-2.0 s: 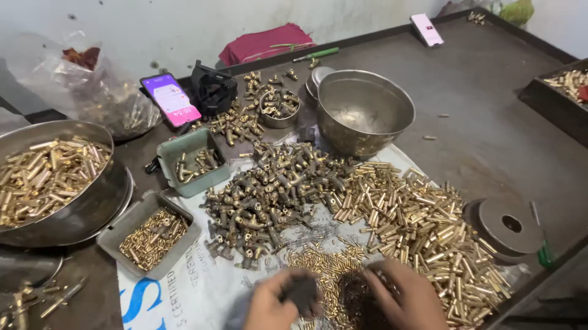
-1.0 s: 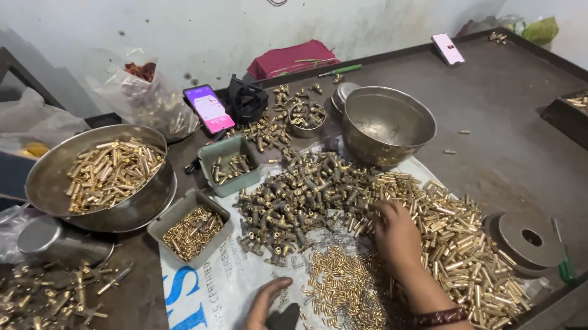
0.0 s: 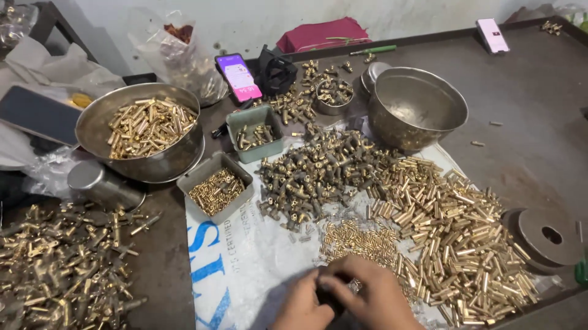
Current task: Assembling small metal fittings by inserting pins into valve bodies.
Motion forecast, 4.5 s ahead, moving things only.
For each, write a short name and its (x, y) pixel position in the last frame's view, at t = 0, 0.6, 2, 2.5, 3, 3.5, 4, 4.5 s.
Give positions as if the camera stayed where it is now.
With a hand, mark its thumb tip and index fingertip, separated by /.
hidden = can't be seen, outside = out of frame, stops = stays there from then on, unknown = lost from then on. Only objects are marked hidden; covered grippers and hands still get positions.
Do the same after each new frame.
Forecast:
bunch of dark brass valve bodies: (326, 286) (310, 282) (338, 285) (334, 289) (338, 287) (347, 286) (346, 303) (330, 315)
left hand: (334, 297)/(334, 271) (318, 295)/(319, 274) (342, 301)/(344, 276) (341, 304)/(340, 288) (352, 296)/(353, 283) (351, 299)/(355, 282) (354, 319)/(354, 304) (341, 301)/(344, 314)
right hand: (329, 285)/(330, 275) (352, 243)/(349, 231) (354, 289)/(355, 281) (456, 235)/(452, 226) (410, 225)/(399, 211) (381, 287)/(383, 281) (361, 295)/(363, 298) (344, 307)/(346, 293)

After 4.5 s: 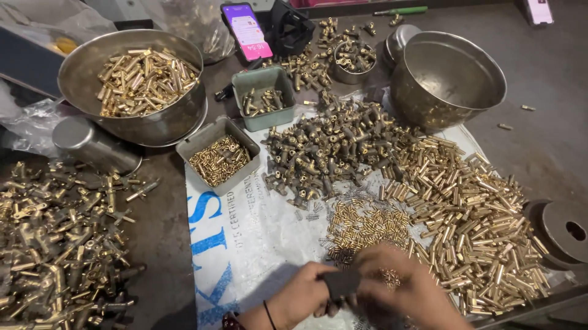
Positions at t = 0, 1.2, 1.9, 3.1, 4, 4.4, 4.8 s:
bunch of dark brass valve bodies: (338, 299) (332, 250) (334, 278) (320, 269) (320, 267) (329, 285) (329, 278)
left hand: (351, 286)/(352, 299) (339, 229)/(344, 253) (335, 254)/(346, 267) (329, 279)/(338, 269) (332, 276)/(338, 271) (334, 302)/(348, 286) (334, 302)/(351, 271)
right hand: (355, 294)/(357, 280) (366, 218)/(367, 219) (354, 278)/(357, 268) (349, 215)/(348, 203) (360, 223)/(359, 215) (350, 297)/(353, 285) (372, 245)/(370, 241)

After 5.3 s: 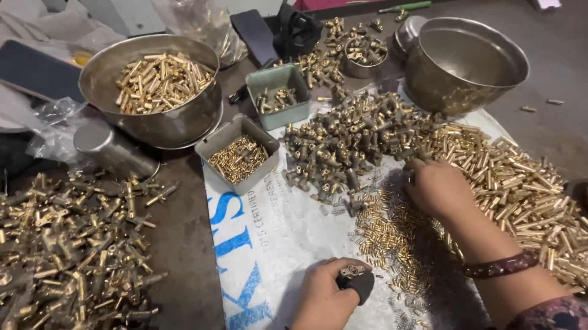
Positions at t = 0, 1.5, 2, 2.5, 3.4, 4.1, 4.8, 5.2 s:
bunch of dark brass valve bodies: (352, 273) (324, 274) (320, 266) (337, 289) (333, 256) (338, 248) (340, 268) (336, 266)
left hand: (353, 288)/(366, 270) (331, 249)/(343, 265) (316, 227)/(333, 258) (335, 253)/(350, 272) (344, 254)/(357, 239) (341, 263)/(352, 243) (354, 277)/(358, 264) (342, 281)/(352, 276)
right hand: (409, 183)/(410, 171) (363, 269)/(359, 254) (338, 262)/(339, 248) (352, 283)/(355, 269) (404, 206)/(398, 197) (367, 231)/(366, 218) (421, 189)/(432, 184) (373, 263)/(372, 257)

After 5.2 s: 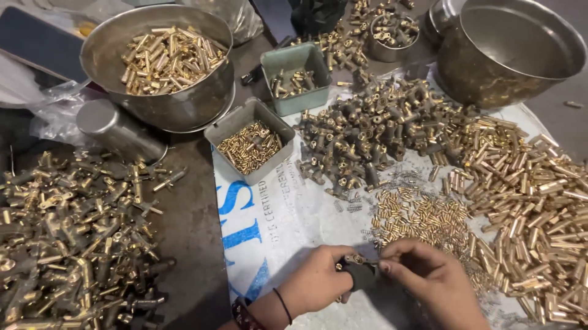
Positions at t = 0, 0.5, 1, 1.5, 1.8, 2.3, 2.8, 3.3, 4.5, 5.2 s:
bunch of dark brass valve bodies: (352, 262) (348, 290) (327, 290) (319, 285) (322, 286) (323, 293) (324, 276) (338, 269) (365, 271) (336, 268)
left hand: (358, 279)/(369, 274) (358, 307)/(357, 292) (342, 254)/(349, 281) (326, 239)/(338, 267) (330, 248)/(340, 267) (341, 266)/(347, 283) (335, 250)/(350, 253) (349, 281)/(348, 264) (380, 280)/(371, 263) (349, 273)/(356, 255)
right hand: (392, 263)/(392, 256) (376, 289)/(372, 275) (380, 290)/(368, 267) (364, 272)/(362, 259) (348, 281)/(349, 269) (374, 181)/(389, 173) (378, 203)/(368, 190) (376, 209)/(382, 200) (437, 247)/(440, 235) (485, 201)/(473, 182)

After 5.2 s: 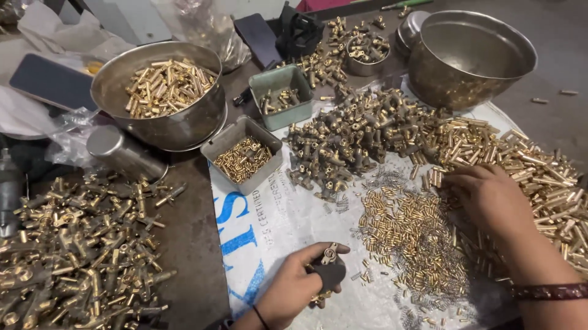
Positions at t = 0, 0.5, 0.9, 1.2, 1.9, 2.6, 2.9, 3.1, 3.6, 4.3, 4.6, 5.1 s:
bunch of dark brass valve bodies: (328, 266) (332, 272) (334, 280) (330, 279) (314, 278) (315, 284) (317, 284) (316, 288) (314, 287) hidden hidden hidden
left hand: (339, 269)/(346, 253) (346, 284)/(351, 271) (347, 290)/(345, 288) (350, 292)/(348, 288) (318, 237)/(333, 263) (321, 243)/(333, 259) (323, 251)/(332, 258) (327, 255)/(335, 264) (325, 256)/(333, 270) (78, 252)/(48, 218) (334, 253)/(332, 220) (328, 266)/(346, 240)
right hand: (461, 193)/(448, 177) (380, 257)/(375, 249) (360, 264)/(356, 264) (352, 273)/(359, 261) (385, 278)/(370, 255) (344, 270)/(350, 260) (338, 276)/(342, 261) (337, 277)/(341, 264) (341, 280)/(347, 269) (350, 192)/(334, 177) (353, 207)/(347, 195) (346, 192)/(344, 176)

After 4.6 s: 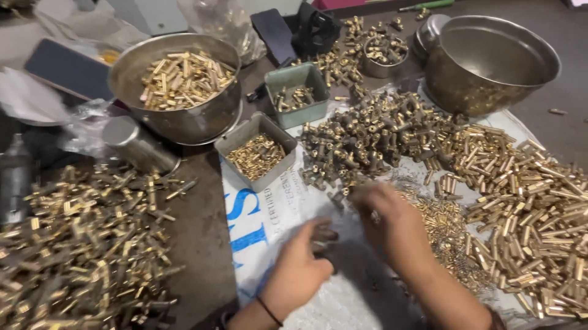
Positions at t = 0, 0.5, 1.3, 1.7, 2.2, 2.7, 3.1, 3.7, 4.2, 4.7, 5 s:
second bunch of dark brass valve bodies: hidden (328, 253) (329, 236) (333, 250) (327, 253) (328, 257) (331, 257) (329, 247) (332, 254) stops
left hand: (336, 259)/(335, 225) (329, 271)/(348, 246) (334, 255)/(329, 220) (338, 262)/(338, 244) (340, 269)/(339, 250) (339, 270)/(332, 250) (344, 270)/(338, 252) (338, 265)/(345, 247) (342, 270)/(343, 257) stops
right hand: (357, 214)/(351, 201) (350, 197)/(348, 182) (370, 187)/(368, 181) (370, 212)/(371, 201) (345, 259)/(346, 248) (346, 257)/(346, 248) (347, 260)/(348, 253) (419, 187)/(413, 176) (349, 242)/(346, 236) (348, 240)/(348, 234) (344, 248)/(346, 237)

